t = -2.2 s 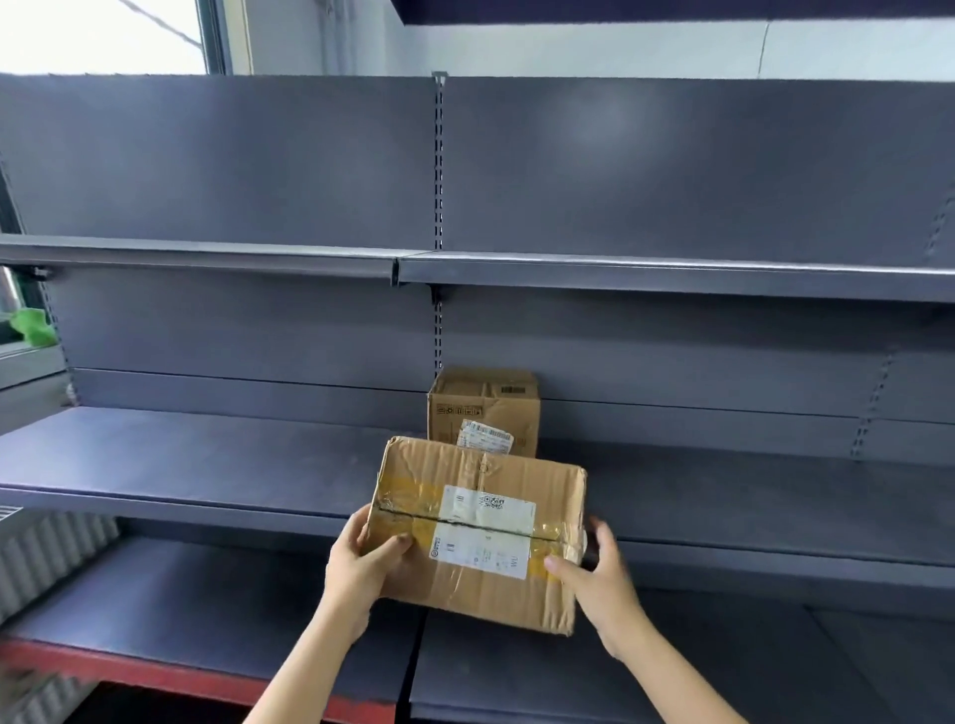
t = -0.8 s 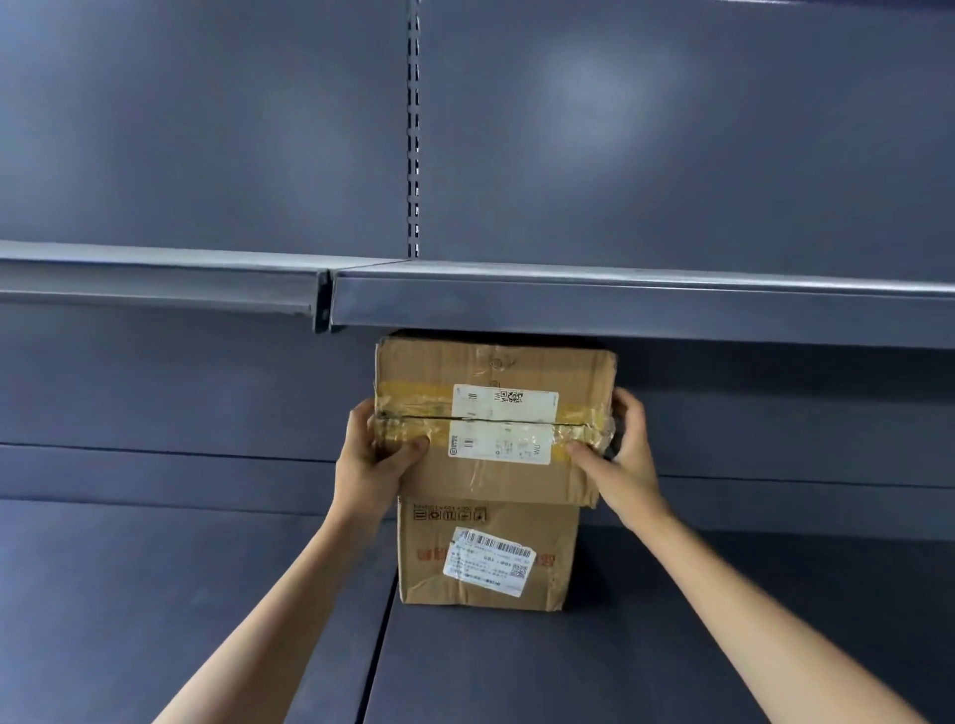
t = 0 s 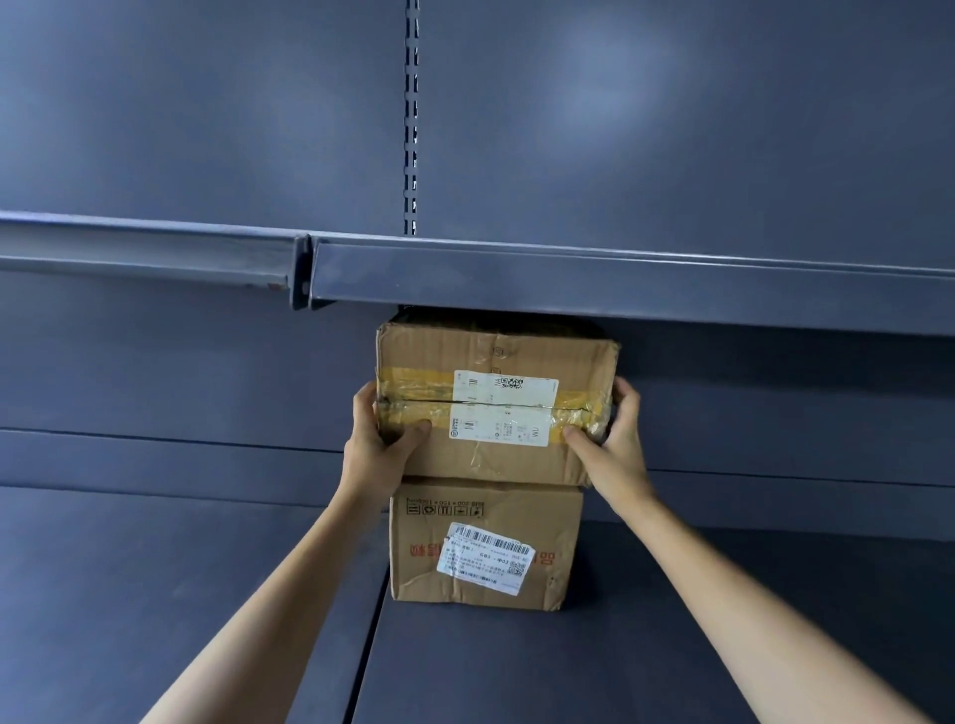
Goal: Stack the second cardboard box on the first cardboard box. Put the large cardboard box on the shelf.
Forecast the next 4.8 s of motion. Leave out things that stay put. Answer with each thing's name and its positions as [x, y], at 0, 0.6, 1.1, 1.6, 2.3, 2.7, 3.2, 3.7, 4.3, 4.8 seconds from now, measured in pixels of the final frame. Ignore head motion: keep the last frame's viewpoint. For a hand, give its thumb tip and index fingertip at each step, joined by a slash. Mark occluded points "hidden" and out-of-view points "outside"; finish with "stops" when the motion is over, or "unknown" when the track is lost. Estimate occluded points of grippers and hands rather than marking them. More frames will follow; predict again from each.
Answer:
left hand: [425, 423]/[391, 385] [399, 512]/[341, 448] outside/[353, 698] outside outside outside outside outside outside unknown
right hand: [566, 432]/[599, 379] [573, 516]/[627, 452] outside/[678, 713] outside outside outside outside outside outside unknown

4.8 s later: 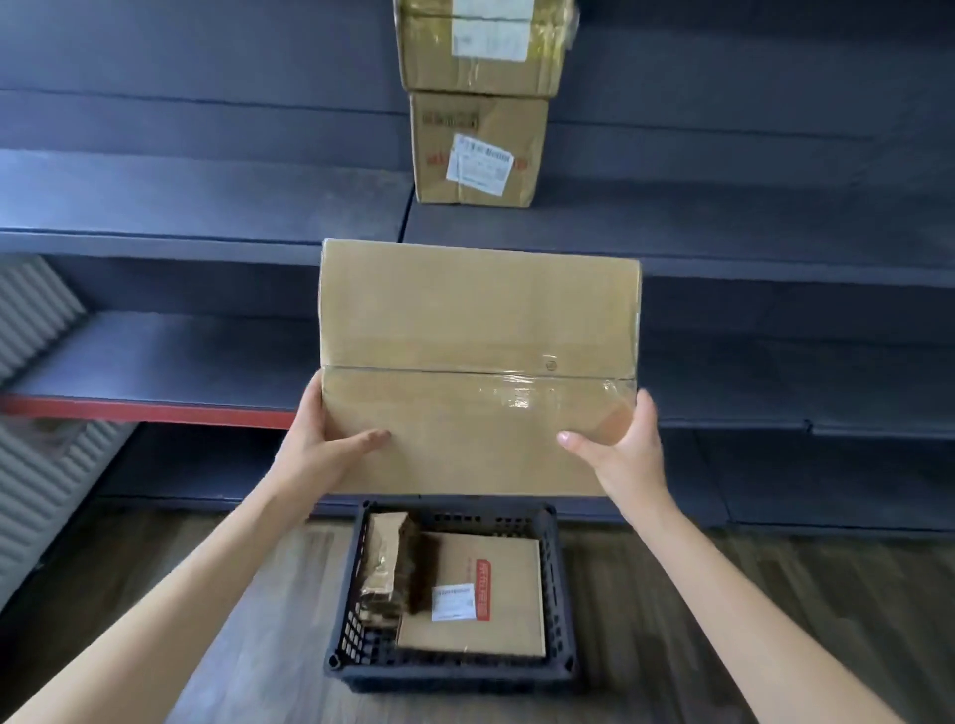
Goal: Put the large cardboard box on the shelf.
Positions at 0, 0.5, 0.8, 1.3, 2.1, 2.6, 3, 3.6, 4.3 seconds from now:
large PICO cardboard box: [479, 370] [455, 136] [451, 73] [483, 118] [507, 142] [573, 181] [710, 163] [862, 139] [758, 123]
left hand: [388, 432]/[350, 363] [314, 247]/[246, 127] [299, 193]/[229, 62] [341, 201]/[280, 78] [382, 208]/[343, 112] [451, 237]/[425, 149] [587, 220]/[543, 128] [757, 196]/[688, 114] [687, 156]/[627, 117]
right hand: [557, 433]/[634, 380] [585, 247]/[691, 149] [606, 186]/[714, 88] [594, 210]/[688, 132] [611, 226]/[681, 160] [670, 266]/[749, 208] [799, 243]/[877, 183] [926, 205]/outside [821, 172]/[847, 151]

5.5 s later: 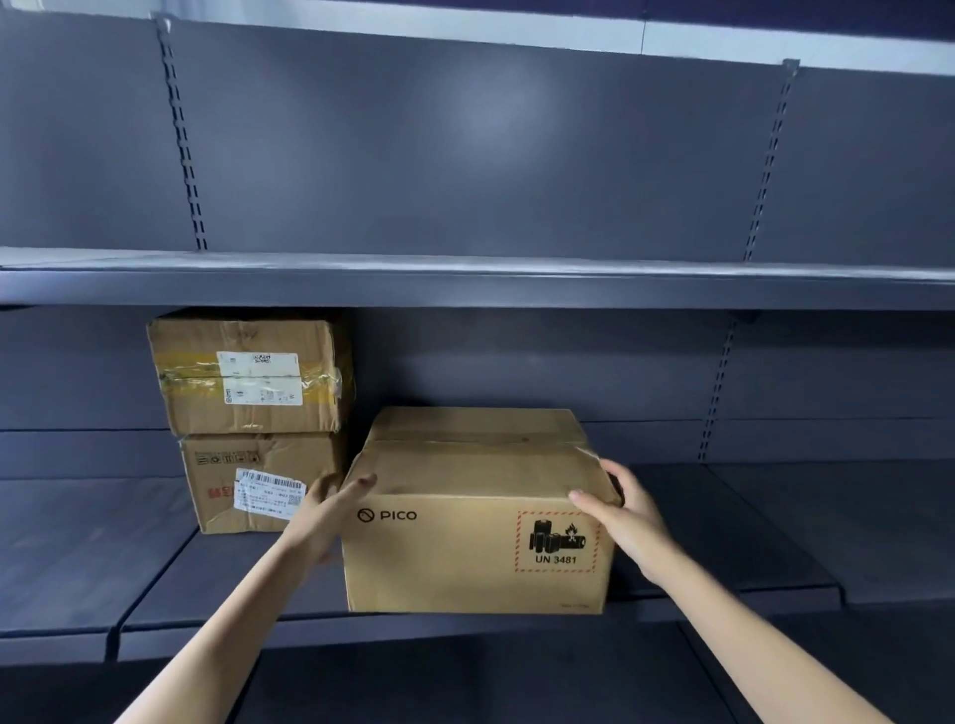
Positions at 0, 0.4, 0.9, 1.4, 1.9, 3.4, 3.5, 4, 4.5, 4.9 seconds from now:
large PICO cardboard box: [477, 505] [506, 511] [533, 512] [532, 510] [513, 509] [485, 501] [478, 497] [485, 496] [487, 495] [492, 498]
left hand: [371, 476]/[345, 474] [398, 560]/[386, 504] [489, 618]/[480, 537] [393, 525]/[376, 475] [426, 519]/[389, 460] [405, 547]/[374, 494] [401, 541]/[372, 490] [398, 543]/[372, 489] [417, 592]/[382, 539] outside/[305, 713]
right hand: [564, 493]/[592, 458] [589, 518]/[645, 476] [555, 536]/[609, 489] [495, 561]/[542, 480] [554, 574]/[567, 484] [541, 544]/[581, 482] [536, 538]/[576, 478] [540, 536]/[577, 476] [543, 569]/[592, 525] outside/[539, 664]

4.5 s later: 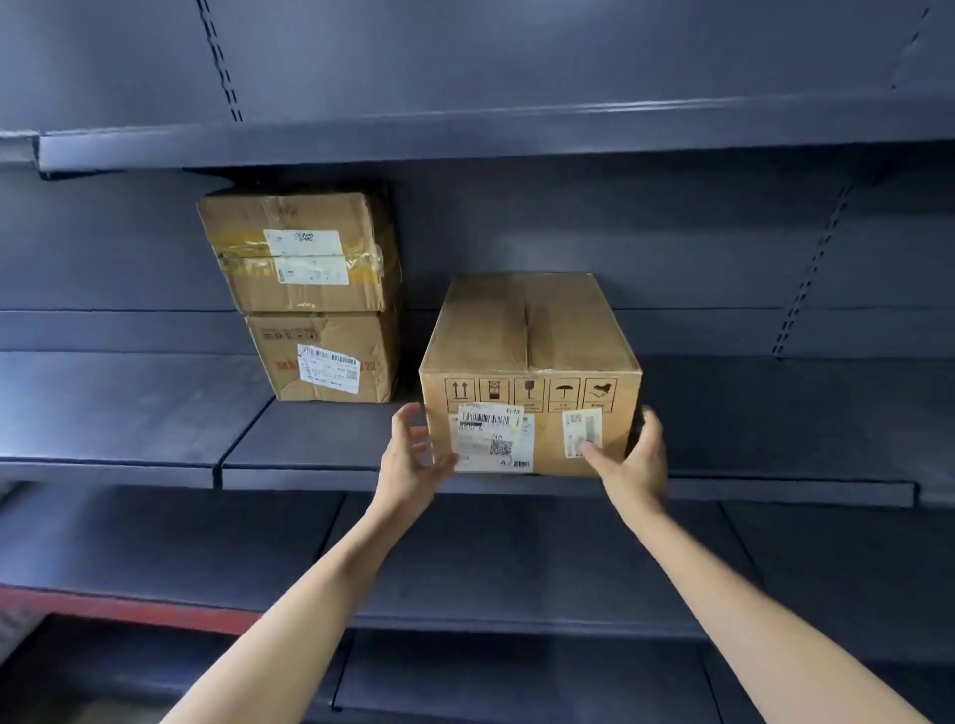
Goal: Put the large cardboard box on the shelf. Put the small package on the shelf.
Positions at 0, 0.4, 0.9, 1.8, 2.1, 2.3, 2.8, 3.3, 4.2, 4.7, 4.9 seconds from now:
large PICO cardboard box: [530, 373] [563, 373] stops
small crumpled taped package: hidden outside outside outside outside outside outside outside [181, 478] [34, 333] [75, 351]
left hand: [457, 453]/[425, 407] [384, 596]/[368, 538] outside outside outside outside outside outside outside outside outside
right hand: [581, 442]/[637, 405] [532, 574]/[572, 522] outside outside outside outside outside outside [106, 560]/[106, 507] outside outside

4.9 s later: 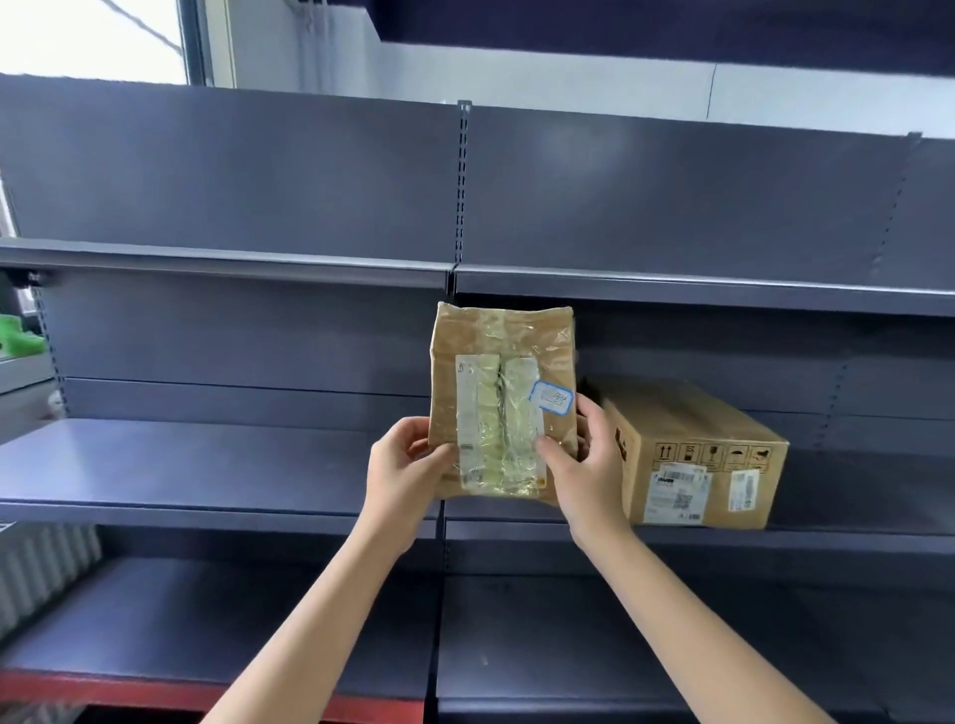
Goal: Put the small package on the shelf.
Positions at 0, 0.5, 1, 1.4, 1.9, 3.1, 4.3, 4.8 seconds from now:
small crumpled taped package: [503, 403] [505, 472] [448, 475] [361, 458] [357, 451] [373, 446] [381, 432] [381, 432]
left hand: [453, 450]/[454, 431] [466, 502]/[470, 487] [409, 501]/[414, 494] [322, 471]/[330, 464] [316, 467]/[325, 460] [346, 444]/[348, 446] [349, 427]/[345, 451] [393, 526]/[389, 521]
right hand: [537, 436]/[557, 392] [531, 494]/[546, 462] [474, 489]/[485, 459] [386, 465]/[403, 443] [379, 458]/[394, 438] [395, 439]/[403, 430] [419, 447]/[431, 445] [487, 534]/[496, 520]

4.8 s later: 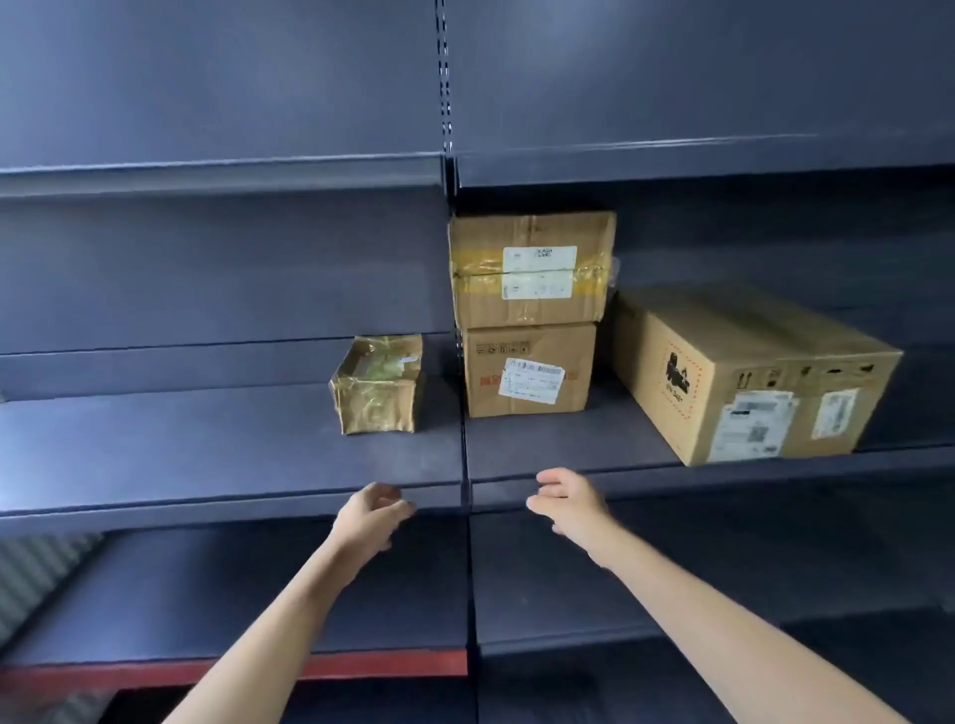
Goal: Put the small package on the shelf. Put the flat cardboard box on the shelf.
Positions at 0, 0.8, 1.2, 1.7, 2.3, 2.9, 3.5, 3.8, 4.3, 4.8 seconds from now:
flat cardboard box with red logo: hidden outside outside outside outside outside outside outside [665, 583] [717, 421]
left hand: [411, 505]/[404, 496] outside outside outside outside outside outside outside [550, 721]/[492, 612] [580, 538]/[509, 433]
right hand: [528, 502]/[534, 480] outside outside outside outside outside outside outside outside/[924, 648] [877, 560]/outside

